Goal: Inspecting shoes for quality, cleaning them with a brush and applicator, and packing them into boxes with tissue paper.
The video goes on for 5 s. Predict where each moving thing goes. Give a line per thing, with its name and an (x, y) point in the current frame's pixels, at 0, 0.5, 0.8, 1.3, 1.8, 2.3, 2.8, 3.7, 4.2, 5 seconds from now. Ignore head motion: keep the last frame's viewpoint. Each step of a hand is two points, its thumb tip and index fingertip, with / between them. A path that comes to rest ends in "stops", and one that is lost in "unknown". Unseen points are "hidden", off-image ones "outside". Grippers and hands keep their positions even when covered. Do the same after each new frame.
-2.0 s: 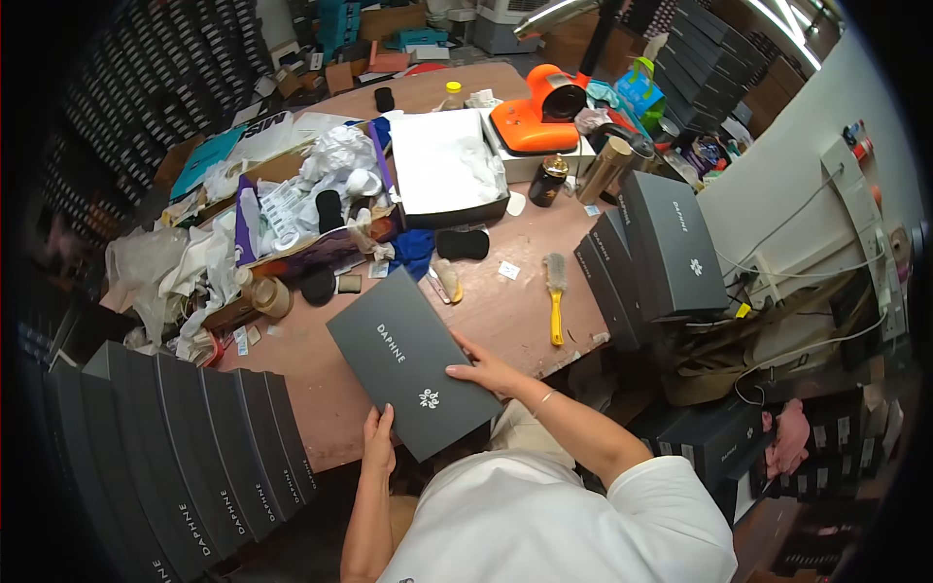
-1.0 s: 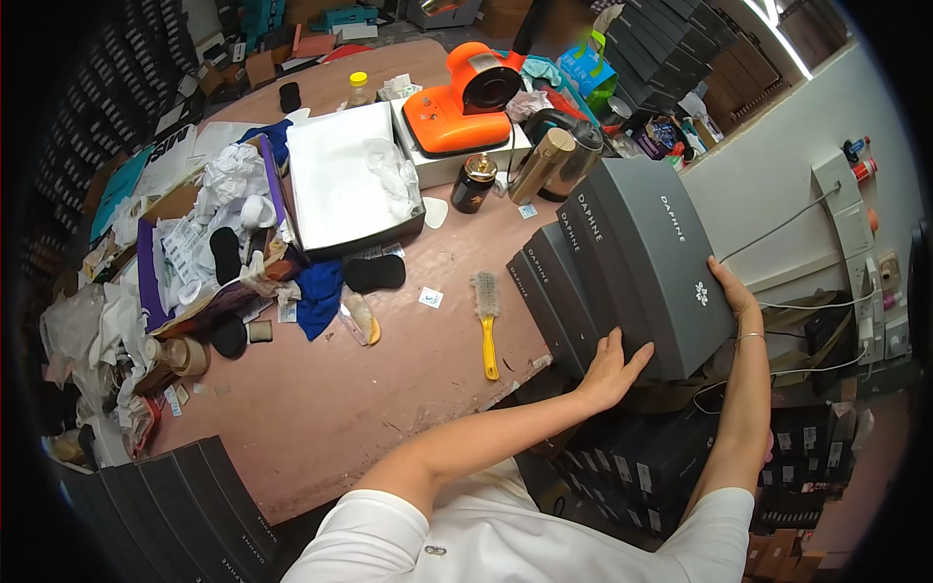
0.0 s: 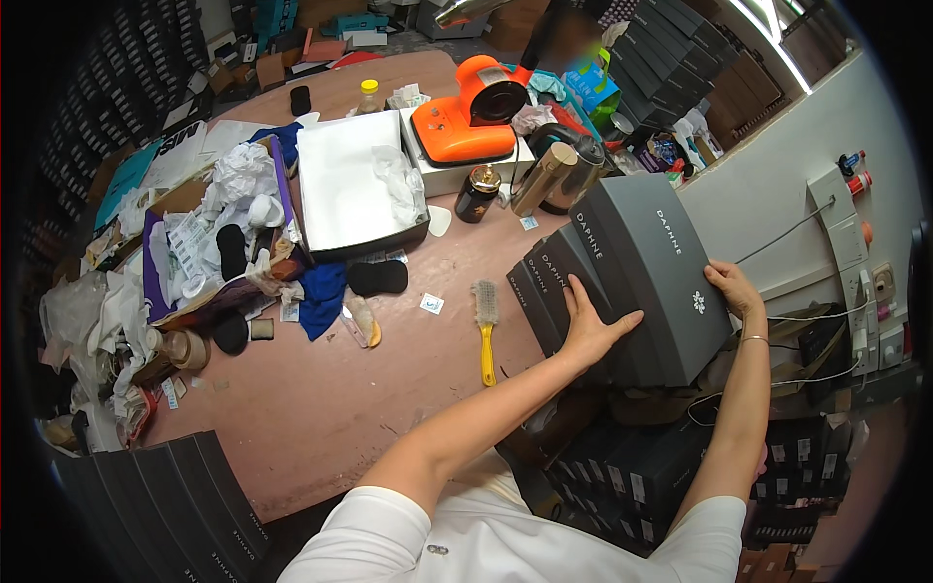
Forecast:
gray DAPHNE shoebox: (656, 274) (668, 258) (663, 263) stops
gray shoebox base: hidden hidden hidden outside (350, 438) (326, 455) stops
gray DAPHNE shoebox lid: hidden hidden hidden hidden (341, 442) (256, 505) (255, 525) stops
white translucent shoe bag: hidden hidden hidden hidden hidden (281, 509) (281, 509) (306, 442) (297, 411) (305, 486)
small white paper card: hidden hidden hidden hidden hidden (296, 395) (301, 382) (328, 386) hidden hidden
left hand: (641, 315)/(567, 280) (552, 389)/(540, 344) unknown
right hand: (704, 267)/(693, 270) (686, 228)/(692, 190) (280, 472)/(211, 420) unknown

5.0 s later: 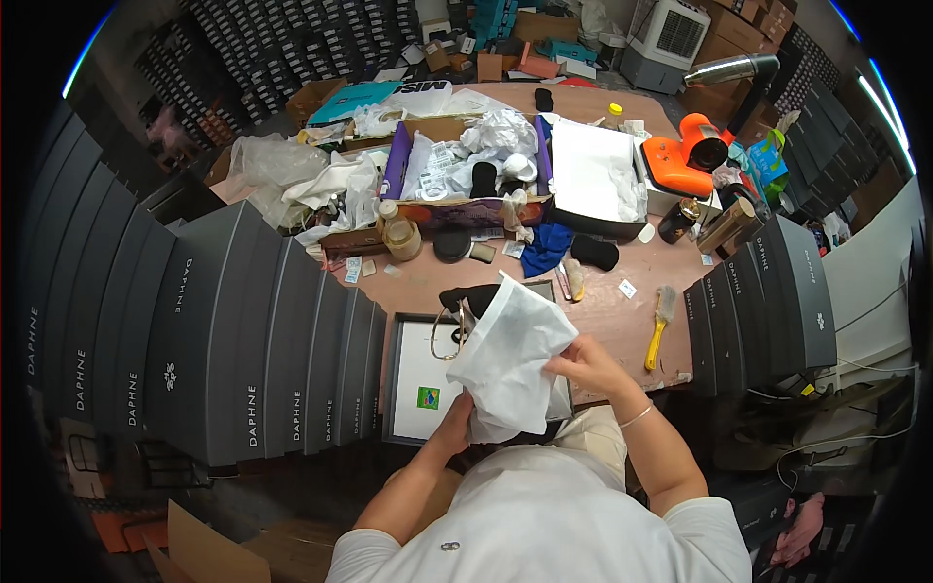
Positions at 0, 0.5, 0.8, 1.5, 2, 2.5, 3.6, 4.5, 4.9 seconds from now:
black pointed high-heel shoe: (488, 343) (535, 389) (565, 351) (484, 386) (484, 384) (457, 375) (495, 407) (513, 397) (509, 382)
white translucent shoe bag: (512, 359) (502, 388) (437, 341) (425, 334) stops
white tissue paper wad: hidden hidden (542, 339) (480, 366) (536, 303) stops
white toe insert: hidden hidden hidden hidden (471, 362) (537, 336) (525, 330) (528, 318) (518, 369)
left hand: (463, 385)/(491, 378) (480, 406)/(480, 383) (350, 349)/(358, 349) (440, 369)/(491, 367) (440, 370)/(486, 364) (418, 361)/(461, 360) (461, 364)/(481, 363) (477, 386)/(518, 383) (468, 367)/(509, 362)
right hand: (548, 347)/(540, 341) (569, 411)/(541, 321) (624, 336)/(615, 336) (526, 392)/(515, 360) (483, 387)/(478, 363) (526, 352)/(532, 338) (457, 427)/(478, 413) (520, 322)/(524, 310) (527, 404)/(522, 396)

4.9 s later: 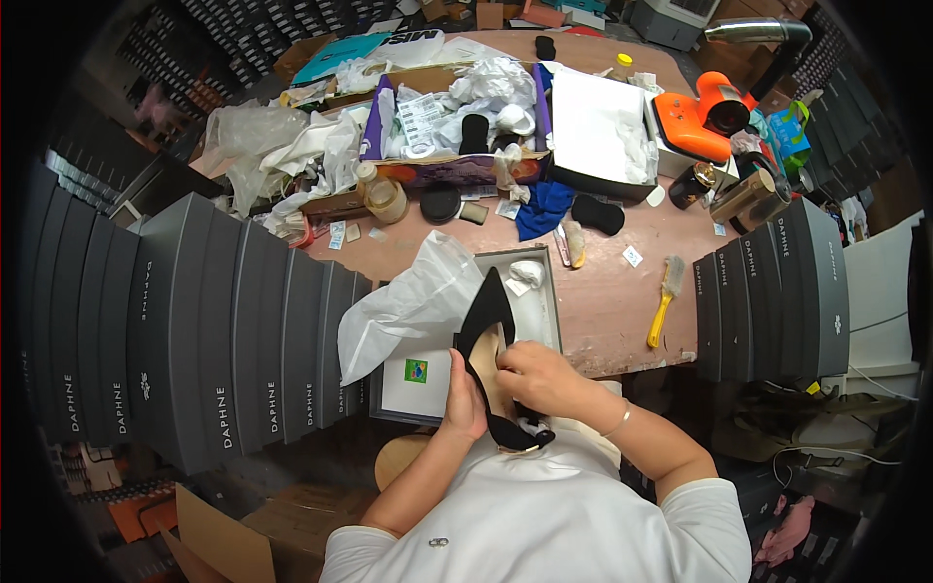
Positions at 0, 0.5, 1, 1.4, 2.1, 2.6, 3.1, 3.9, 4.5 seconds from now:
black pointed high-heel shoe: (493, 361) (498, 372) (469, 359) (492, 374) (523, 352) (505, 342) (478, 359) (487, 348) (453, 332)
yellow-handled brush: (665, 302) (665, 302) (665, 302) (665, 302) (670, 298) (616, 262) (563, 293) (589, 287) (618, 310)
white tissue paper wad: (526, 271) (526, 271) (510, 285) (492, 345) (532, 329) (509, 326) (483, 322) (466, 310) (452, 300)
white toe insert: (499, 354) (489, 354) (461, 340) hidden hidden hidden hidden hidden hidden
left hand: (447, 346)/(494, 338) (482, 371)/(497, 362) (445, 357)/(480, 352) (478, 368)/(499, 369) (531, 369)/(518, 351) (507, 370)/(491, 324) (472, 353)/(496, 357) (486, 351)/(481, 336) (449, 329)/(471, 326)
right hand: (511, 387)/(505, 379) (499, 367)/(498, 354) (519, 305)/(513, 279) (493, 359)/(500, 328) (664, 318)/(688, 302) (636, 293)/(634, 267) (579, 325)/(581, 294) (614, 308)/(616, 282) (509, 380)/(500, 346)

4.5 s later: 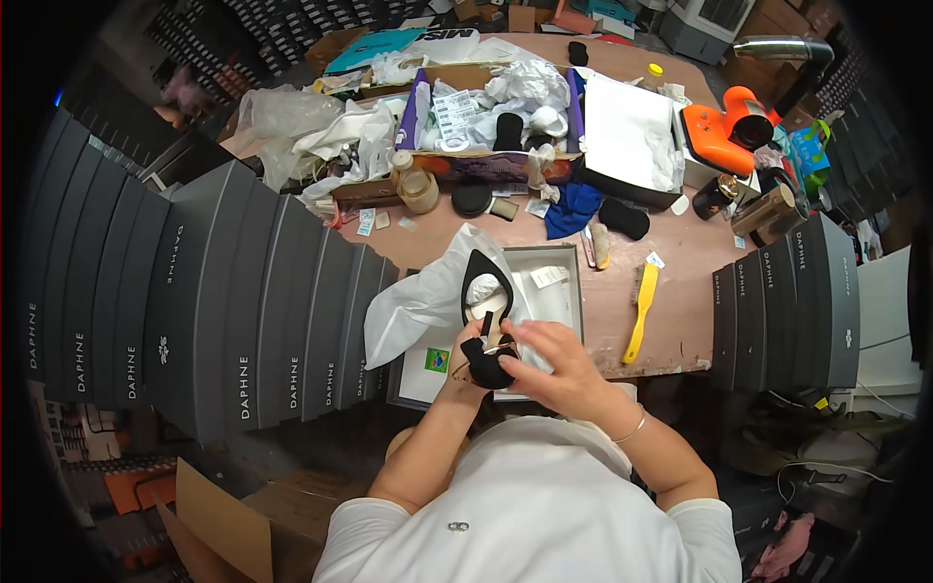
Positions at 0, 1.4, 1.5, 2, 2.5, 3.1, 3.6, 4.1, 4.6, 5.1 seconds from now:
black pointed high-heel shoe: (487, 318) (471, 331) (476, 324) (544, 328) (511, 309) (444, 286) stops
white translucent shoe bag: (544, 355) (544, 355) (544, 355) (544, 355) (544, 355) (521, 330) (510, 333) (505, 353) (497, 353) (551, 303)
white tissue paper wad: (484, 289) (468, 297) (469, 289) hidden hidden (441, 272) stops
left hand: (478, 317)/(500, 316) (458, 326)/(493, 323) (460, 320)/(490, 316) (489, 311)/(483, 288) (422, 328)/(429, 313) (497, 381)/(442, 344) (479, 355)/(482, 338) (465, 354)/(485, 327) (416, 345)/(469, 303) (513, 327)/(512, 311)
right hand: (536, 371)/(533, 334) (503, 418)/(500, 350) (516, 393)/(511, 356) (618, 353)/(595, 349) (575, 334)/(543, 325) (521, 351)/(526, 347) (520, 330)/(510, 315) (490, 355)/(479, 343) (578, 384)/(553, 347) (639, 374)/(660, 354)

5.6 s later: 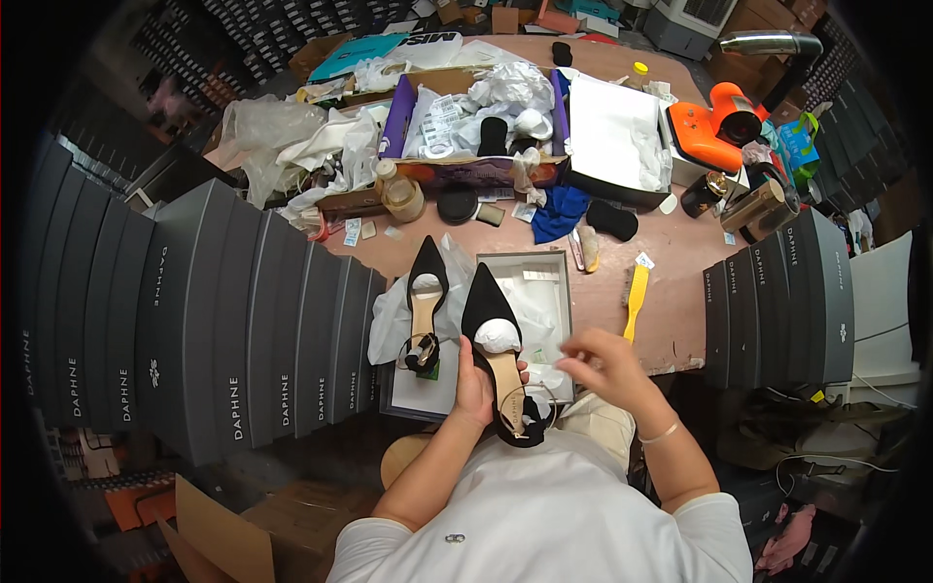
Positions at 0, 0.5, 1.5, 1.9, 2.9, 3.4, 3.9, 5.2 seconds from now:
black pointed high-heel shoe: (499, 357) (481, 373) (481, 378) (479, 390) (478, 380) (508, 376) (484, 375) (522, 355)
white tissue paper wad: (496, 335) (529, 313) (502, 278) (502, 278) (502, 278) (502, 278) (491, 276) (524, 337)
white toe insert: hidden (473, 351) (540, 284) (540, 284) (532, 279) (507, 313) (477, 352) hidden
left hand: (459, 336)/(517, 340) (438, 358)/(491, 357) (442, 360)/(476, 349) (439, 324)/(457, 329) (437, 364)/(490, 361) (496, 353)/(518, 354) (466, 357)/(501, 366) (496, 329)/(534, 330)
right hand: (553, 373)/(555, 355) (525, 332)/(522, 315) (441, 361)/(471, 367) (432, 379)/(464, 378) (539, 294)/(541, 294) (501, 362)/(500, 351) (504, 288)/(490, 270) (519, 352)/(532, 327)

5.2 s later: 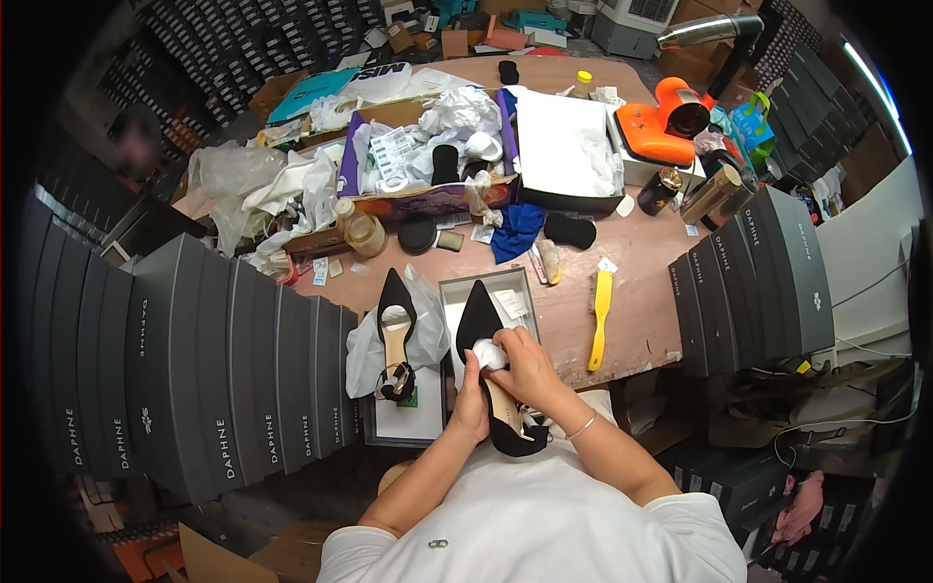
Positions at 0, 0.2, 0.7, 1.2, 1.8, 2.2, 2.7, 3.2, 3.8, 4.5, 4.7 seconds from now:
black pointed high-heel shoe: (493, 372) (495, 373) (500, 377) (515, 373) (475, 380) (444, 375) (450, 369) (460, 358) (470, 349) (510, 331) (496, 326)
yellow-handled brush: (599, 319) (599, 319) (599, 319) (604, 314) (516, 315) (482, 313) (556, 276) (469, 428) (594, 294) (598, 311) (598, 311)
white tissue paper wad: (490, 354) (490, 355) (501, 350) (523, 350) (486, 347) (468, 346) (445, 343) (457, 334) (462, 326) (479, 310) (484, 305)
left hand: (463, 350)/(502, 347) (463, 354)/(508, 353) (478, 360)/(521, 377) (508, 355)/(521, 364) (471, 356)/(483, 362) (448, 363)/(439, 342) (455, 357)/(484, 361) (467, 346)/(488, 350) (472, 337)/(495, 339) (366, 382)/(370, 369) (381, 374)/(389, 352)
right hand: (489, 369)/(498, 344) (496, 375)/(504, 356) (492, 360)/(508, 309) (587, 334)/(615, 308) (554, 339)/(534, 314) (515, 357)/(491, 334) (551, 327)/(540, 299) (528, 420)/(515, 393) (570, 343)/(582, 295) (563, 344)/(539, 326) (512, 394)/(512, 352)

